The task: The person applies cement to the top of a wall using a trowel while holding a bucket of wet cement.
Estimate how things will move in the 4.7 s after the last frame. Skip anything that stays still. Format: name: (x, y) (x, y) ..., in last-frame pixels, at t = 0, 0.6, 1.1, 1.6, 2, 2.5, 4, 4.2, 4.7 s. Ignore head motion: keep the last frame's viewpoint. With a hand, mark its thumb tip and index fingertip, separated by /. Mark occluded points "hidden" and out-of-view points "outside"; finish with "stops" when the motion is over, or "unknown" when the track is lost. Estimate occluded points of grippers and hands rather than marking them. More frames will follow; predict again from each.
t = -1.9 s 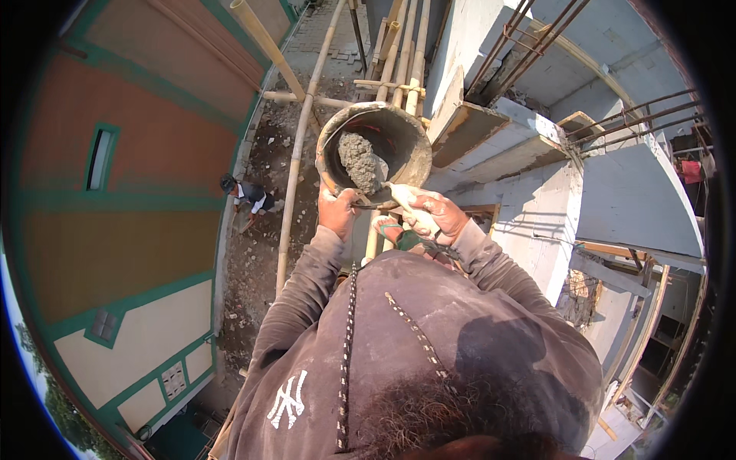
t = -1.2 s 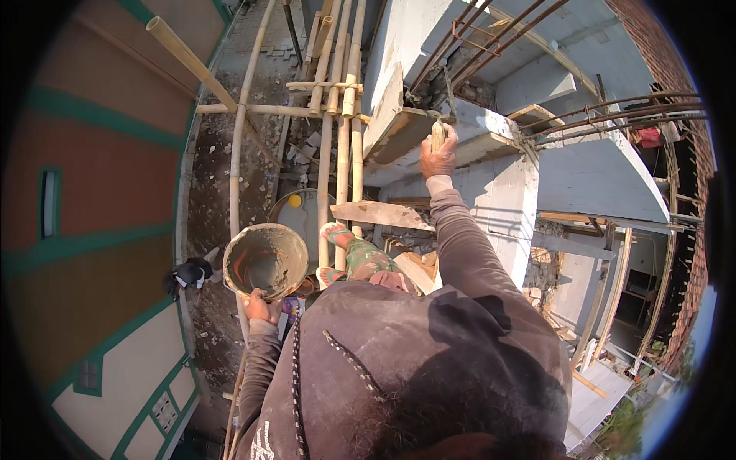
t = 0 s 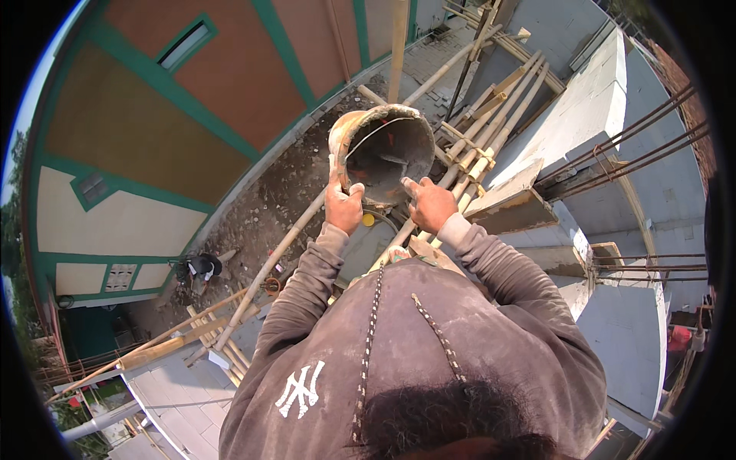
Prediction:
cement-stained bucket: (382, 154) (370, 139) (370, 149) (376, 135) (369, 137) (397, 130) (295, 270) (314, 248) (334, 203)
pointed trowel with wooden handle: (403, 171) (382, 139) (423, 142) (402, 141) (404, 138) (406, 170) (532, 229) (540, 220) (432, 196)
left hand: (355, 185)/(340, 158) (340, 176)/(332, 153) (339, 176)/(326, 148) (346, 174)/(330, 144) (345, 180)/(323, 144) (356, 177)/(357, 122) (287, 291)/(292, 286) (302, 275)/(301, 271) (315, 235)/(304, 220)
right hand: (416, 203)/(409, 178) (402, 179)/(391, 153) (430, 171)/(423, 148) (411, 180)/(409, 157) (406, 177)/(410, 156) (408, 177)/(397, 161) (519, 238)/(532, 234) (524, 232)/(537, 229) (442, 226)/(446, 208)

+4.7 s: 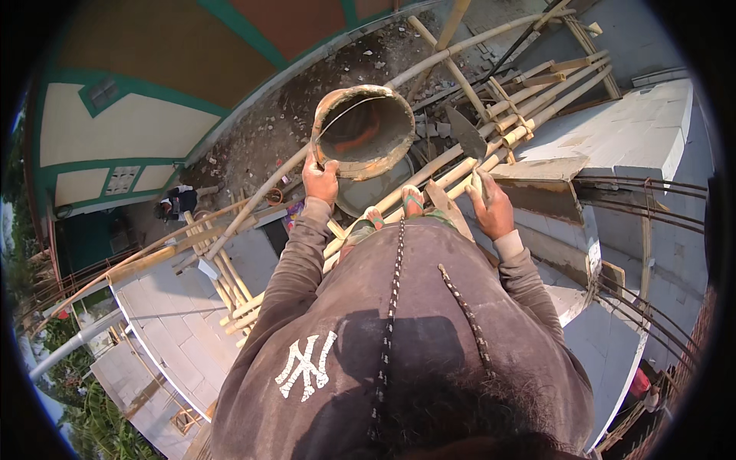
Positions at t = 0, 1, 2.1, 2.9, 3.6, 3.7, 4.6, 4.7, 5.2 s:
cement-stained bucket: (362, 131) (374, 121) (295, 214) (325, 218) (300, 222) (300, 211) (303, 245) (296, 250) (310, 255)
pointed trowel with wooden handle: (473, 153) (397, 145) (566, 216) (574, 224) (581, 232) (595, 224) (496, 213) (501, 201) (427, 178)
left hand: (334, 161)/(325, 142) (351, 162)/(342, 146) (285, 235)/(288, 230) (321, 233)/(326, 235) (289, 226)/(295, 226) (290, 220)/(296, 220) (287, 252)/(293, 252) (284, 262)/(290, 261) (319, 281)/(324, 278)
right hand: (475, 188)/(483, 170) (419, 159)/(401, 159) (549, 222)/(557, 224) (508, 263)/(512, 261) (568, 236)/(581, 241) (593, 210)/(591, 213) (499, 217)/(495, 219) (506, 202)/(503, 205) (535, 183)/(531, 186)

